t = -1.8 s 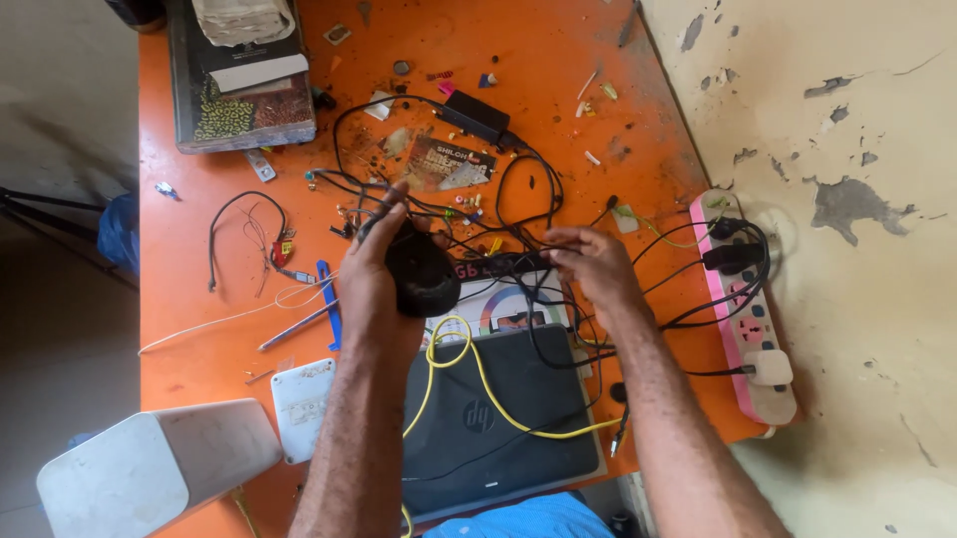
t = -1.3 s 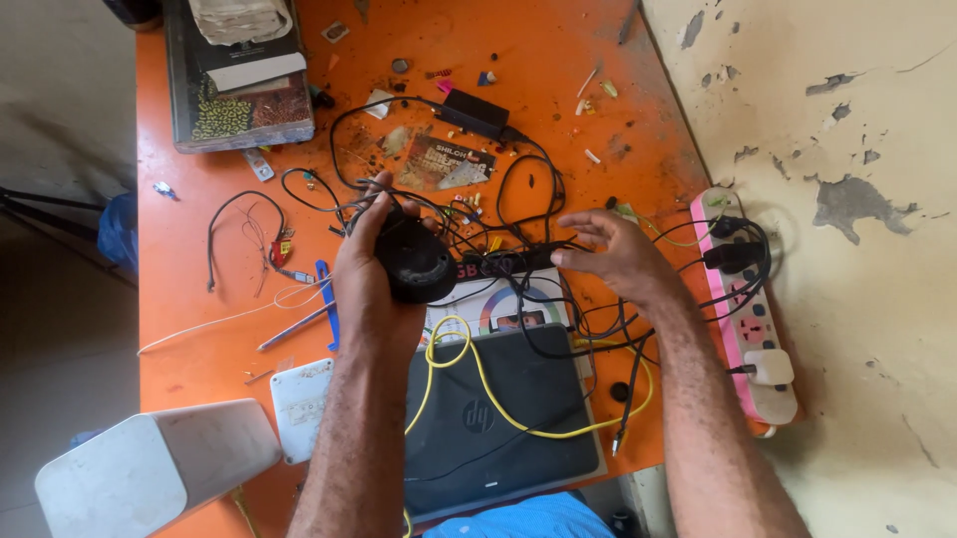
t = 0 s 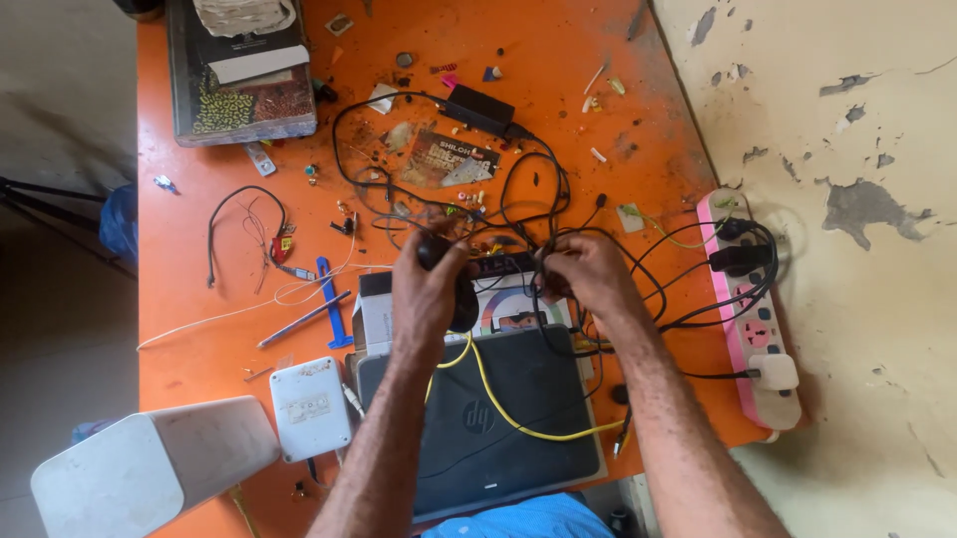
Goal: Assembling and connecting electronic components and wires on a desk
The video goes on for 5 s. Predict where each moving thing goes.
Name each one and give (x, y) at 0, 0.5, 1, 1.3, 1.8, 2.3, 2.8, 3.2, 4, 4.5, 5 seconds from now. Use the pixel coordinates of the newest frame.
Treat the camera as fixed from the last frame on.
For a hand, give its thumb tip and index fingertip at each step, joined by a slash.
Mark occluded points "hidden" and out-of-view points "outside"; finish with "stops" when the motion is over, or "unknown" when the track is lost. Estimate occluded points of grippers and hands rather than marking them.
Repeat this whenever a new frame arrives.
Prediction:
black wired computer mouse: (447, 281) (522, 286) (502, 289) (499, 280) (503, 301) (470, 285) (425, 289) (423, 278) (425, 286) (423, 289) (424, 295)
tangled black cables: (588, 284) (592, 287) (597, 289) (597, 284) (600, 282) (614, 279) (610, 285) (609, 295) (621, 290) stops
left hand: (461, 248)/(447, 222) (562, 295)/(521, 270) (517, 303)/(508, 281) (514, 295)/(500, 280) (520, 313)/(519, 301) (494, 272)/(502, 258) (422, 243)/(423, 230) (417, 234)/(416, 223) (419, 239)/(419, 228) (417, 242)/(419, 232) (419, 248)/(419, 236)
right hand: (546, 257)/(541, 262) (561, 258)/(555, 256) (608, 239)/(593, 238) (609, 241)/(596, 234) (598, 232)/(596, 218) (604, 243)/(599, 225) (600, 263)/(606, 250) (581, 250)/(586, 261) (541, 250)/(557, 219) (513, 298)/(515, 285) (569, 296)/(565, 311)

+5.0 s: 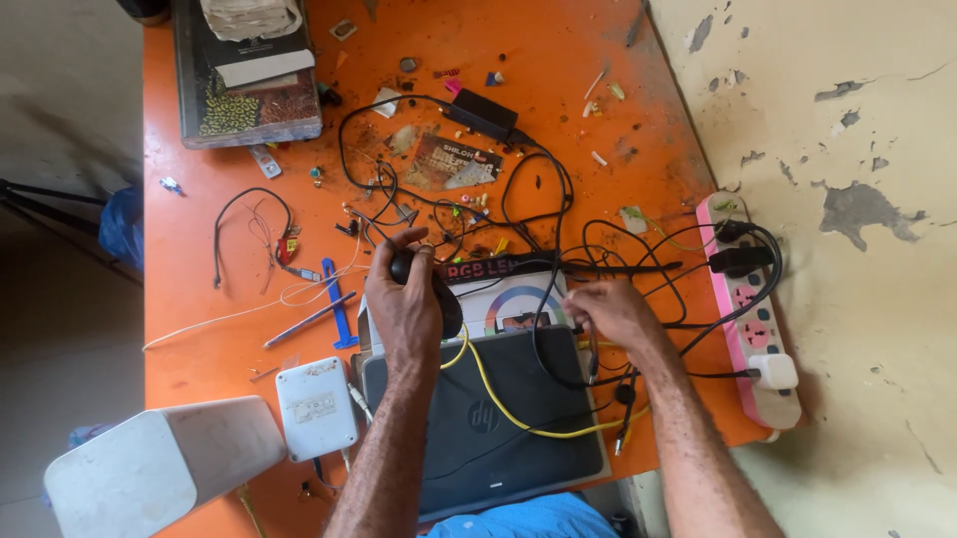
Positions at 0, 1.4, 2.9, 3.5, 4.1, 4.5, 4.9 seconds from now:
black wired computer mouse: (429, 293) (448, 302) (447, 320) (432, 324) (471, 315) (502, 306) (510, 303)
tangled black cables: (621, 284) (611, 302) (622, 305) stops
left hand: (425, 247)/(425, 235) (449, 258)/(446, 246) (445, 273)/(445, 261) (435, 279)/(437, 265) (477, 268)/(479, 256) (505, 261)/(499, 248) (510, 259)/(507, 245)
right hand: (570, 296)/(566, 310) (564, 257)/(563, 247) (626, 199)/(613, 186) (600, 237)/(591, 218) (640, 267)/(634, 271) (627, 294)/(636, 306) (666, 293)/(665, 286)

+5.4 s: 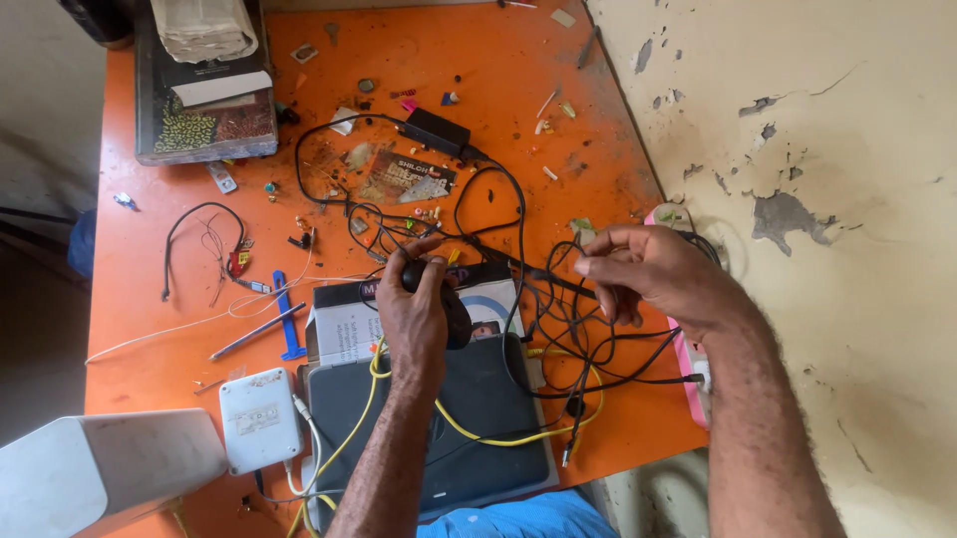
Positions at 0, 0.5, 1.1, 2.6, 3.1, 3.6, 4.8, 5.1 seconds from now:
black wired computer mouse: (440, 302) (428, 302) (445, 310) (469, 322) (429, 305) (429, 290) (420, 288) (442, 275)
left hand: (438, 259)/(438, 245) (427, 259)/(424, 245) (445, 272)/(443, 256) (485, 294)/(481, 272) (420, 260)/(425, 253) (417, 239)/(423, 237) (385, 230)/(392, 223) (401, 234)/(424, 223)
right hand: (590, 263)/(586, 258) (616, 258)/(612, 226) (547, 325)/(545, 313) (544, 258)/(536, 238) (598, 256)/(591, 249) (545, 261)/(573, 242) (472, 253)/(477, 222) (423, 307)/(429, 255)

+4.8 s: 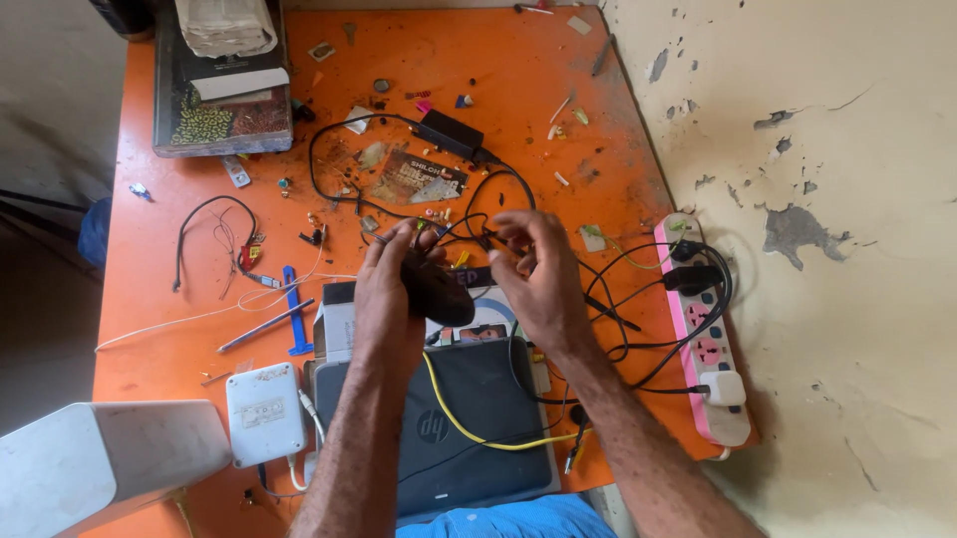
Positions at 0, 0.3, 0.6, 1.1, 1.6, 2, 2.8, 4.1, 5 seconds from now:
black wired computer mouse: (435, 290) (458, 278) (494, 268) (504, 287) (501, 225) (512, 266) (519, 248) (485, 347) (505, 266)
left hand: (403, 231)/(410, 224) (419, 236)/(441, 225) (431, 248)/(420, 227) (452, 247)/(455, 228) (502, 293)/(510, 287) (486, 260)/(470, 274) (472, 262)/(469, 284) (459, 283)/(457, 259) (495, 358)/(485, 370)
right hand: (488, 257)/(495, 227) (439, 309)/(447, 257) (482, 272)/(483, 249) (517, 274)/(476, 265) (503, 240)/(509, 203) (511, 271)/(504, 232) (551, 229)/(495, 238) (485, 332)/(464, 327) (507, 264)/(500, 252)

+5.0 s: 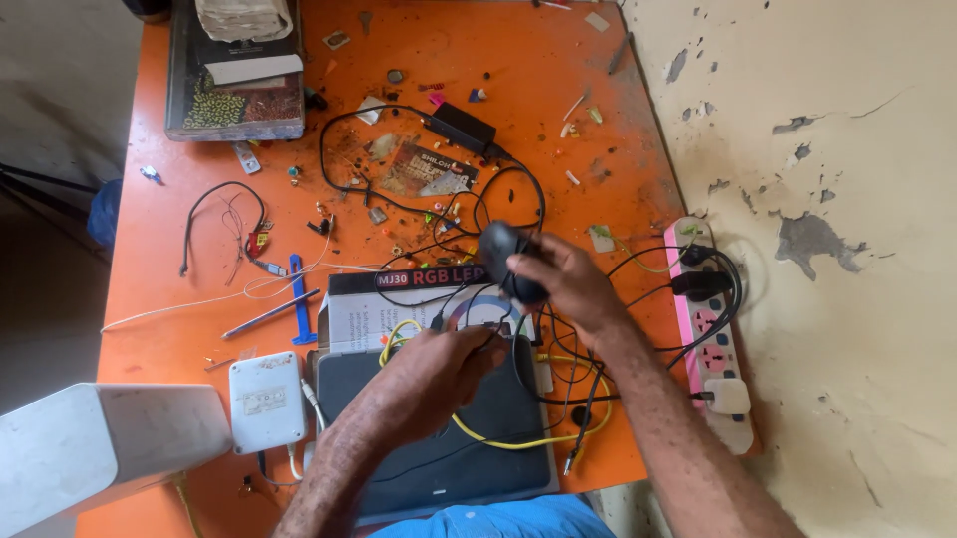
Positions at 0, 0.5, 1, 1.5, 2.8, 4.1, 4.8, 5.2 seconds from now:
black wired computer mouse: (511, 262) (480, 346) (453, 289) (458, 283) (449, 275) (446, 310) (480, 258) (466, 309)
left hand: (499, 354)/(488, 366) (458, 277)/(449, 274) (431, 320)/(439, 320) (466, 357)/(456, 361) (437, 333)/(439, 345) (414, 320)/(420, 302) (462, 335)/(473, 325) (437, 266)/(438, 262)
right hand: (514, 260)/(506, 248) (494, 314)/(469, 325) (481, 268)/(447, 274) (448, 283)/(458, 270) (473, 257)/(456, 266) (485, 285)/(447, 283) (483, 246)/(480, 247) (455, 299)/(448, 296)

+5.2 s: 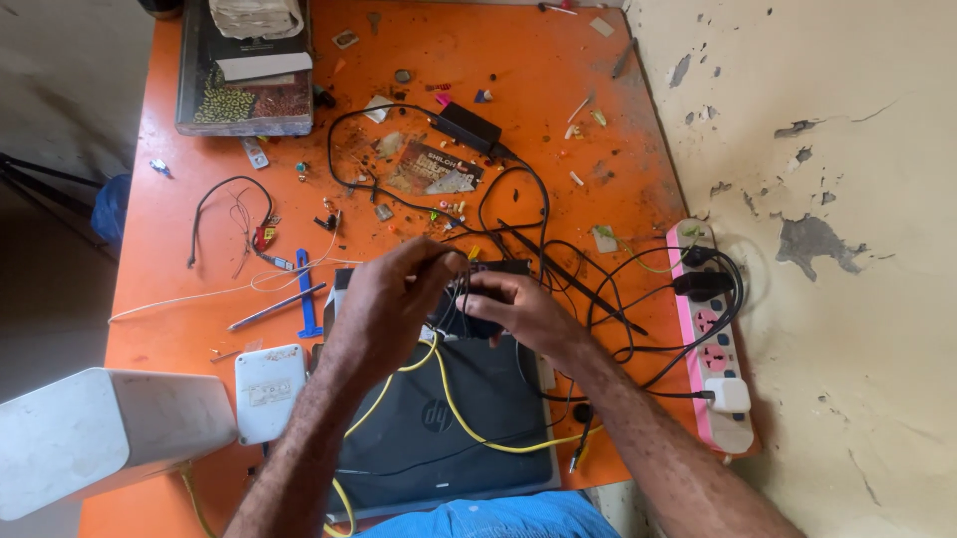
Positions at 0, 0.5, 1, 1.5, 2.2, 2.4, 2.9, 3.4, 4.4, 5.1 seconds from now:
black wired computer mouse: (477, 309) (479, 333) (509, 219) (488, 295) (504, 285) (510, 279) (506, 287) (507, 296) (511, 297) (497, 298)
left hand: (452, 265)/(452, 262) (448, 256)/(435, 262) (476, 291)/(468, 306) (470, 266)/(464, 274) (456, 272)/(457, 289) (471, 286)/(468, 291) (461, 295)/(479, 293) (457, 292)/(458, 283) (478, 306)/(479, 298) (524, 338)/(485, 322)
right hand: (467, 299)/(459, 296) (508, 288)/(476, 313) (529, 223)/(513, 211) (496, 275)/(480, 275) (540, 249)/(494, 256) (542, 251)/(510, 256) (530, 256)/(506, 265) (527, 264)/(509, 274) stops

